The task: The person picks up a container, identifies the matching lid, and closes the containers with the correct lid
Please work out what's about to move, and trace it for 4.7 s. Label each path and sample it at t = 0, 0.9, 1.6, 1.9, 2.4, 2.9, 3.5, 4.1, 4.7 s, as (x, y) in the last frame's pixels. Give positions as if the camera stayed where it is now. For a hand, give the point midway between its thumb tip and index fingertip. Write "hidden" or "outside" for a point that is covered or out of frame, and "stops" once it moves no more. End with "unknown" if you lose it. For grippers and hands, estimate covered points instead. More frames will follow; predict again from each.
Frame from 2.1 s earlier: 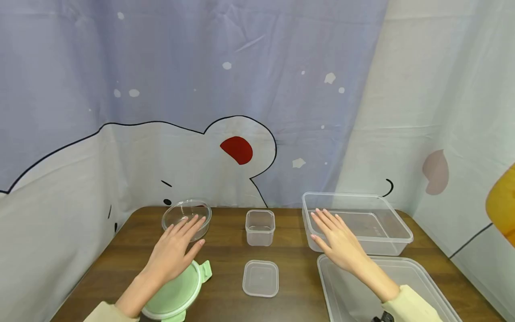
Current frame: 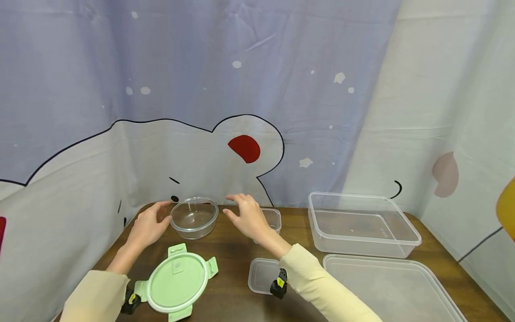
left hand: (172, 208) (153, 238) (144, 264) (144, 273) (142, 282) stops
right hand: (225, 203) (214, 229) (212, 240) (210, 245) (206, 252) (209, 256) (210, 261) stops

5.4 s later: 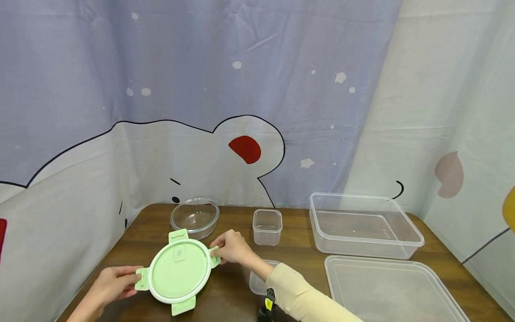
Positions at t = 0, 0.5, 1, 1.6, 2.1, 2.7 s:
round green lid with clip tabs: (179, 270) (181, 260) (184, 244) (189, 228) (192, 218) (192, 206)
left hand: (145, 271) (147, 261) (149, 246) (155, 228) (158, 220) (159, 209)
right hand: (211, 250) (214, 240) (216, 226) (221, 215) (224, 206) (224, 195)

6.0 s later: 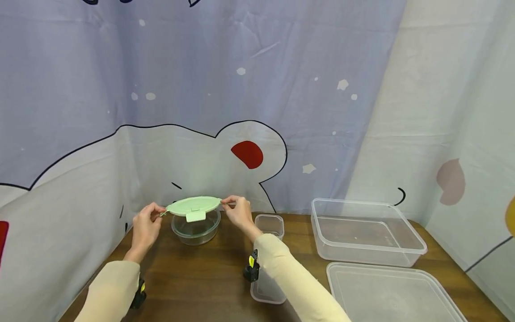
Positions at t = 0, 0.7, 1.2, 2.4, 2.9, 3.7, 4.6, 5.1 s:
round green lid with clip tabs: (194, 206) (194, 211) (195, 215) (195, 219) (195, 219) (196, 223) (196, 230) (196, 235)
round clear glass bowl: (196, 226) (196, 226) (196, 226) (196, 226) (196, 234) (197, 237) (197, 246) (197, 252)
left hand: (165, 212) (165, 218) (169, 222) (169, 217) (174, 215) (175, 221) (174, 228) (174, 234)
right hand: (223, 203) (222, 209) (222, 214) (223, 210) (222, 213) (222, 216) (223, 224) (224, 230)

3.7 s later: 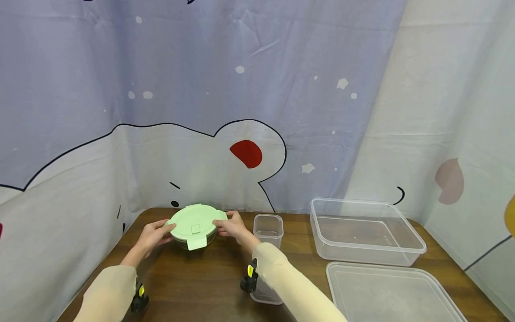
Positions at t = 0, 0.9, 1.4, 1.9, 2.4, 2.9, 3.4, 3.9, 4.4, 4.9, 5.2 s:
round green lid with clip tabs: (195, 223) (194, 230) (194, 236) (195, 240) (196, 241) (196, 244) stops
round clear glass bowl: (196, 238) (195, 247) (196, 253) (196, 258) (197, 260) (197, 263) (198, 263) (213, 265) stops
left hand: (174, 221) (173, 228) (172, 235) (172, 239) (171, 241) (172, 242) (176, 239) (199, 237) (207, 240) (208, 242) unknown
right hand: (220, 216) (221, 225) (222, 230) (223, 234) (223, 236) (224, 239) (227, 236) (228, 226) (218, 218) (212, 216) (208, 216)

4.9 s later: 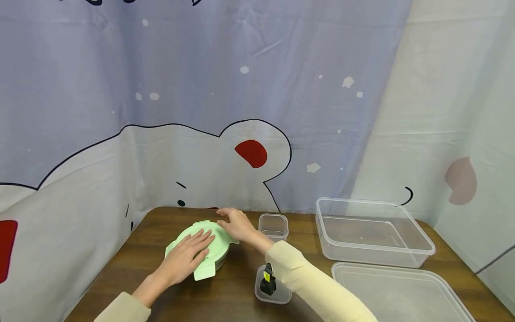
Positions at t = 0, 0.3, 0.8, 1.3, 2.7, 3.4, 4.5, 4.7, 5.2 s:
right hand: (217, 215) (214, 215) (208, 218) (207, 221) stops

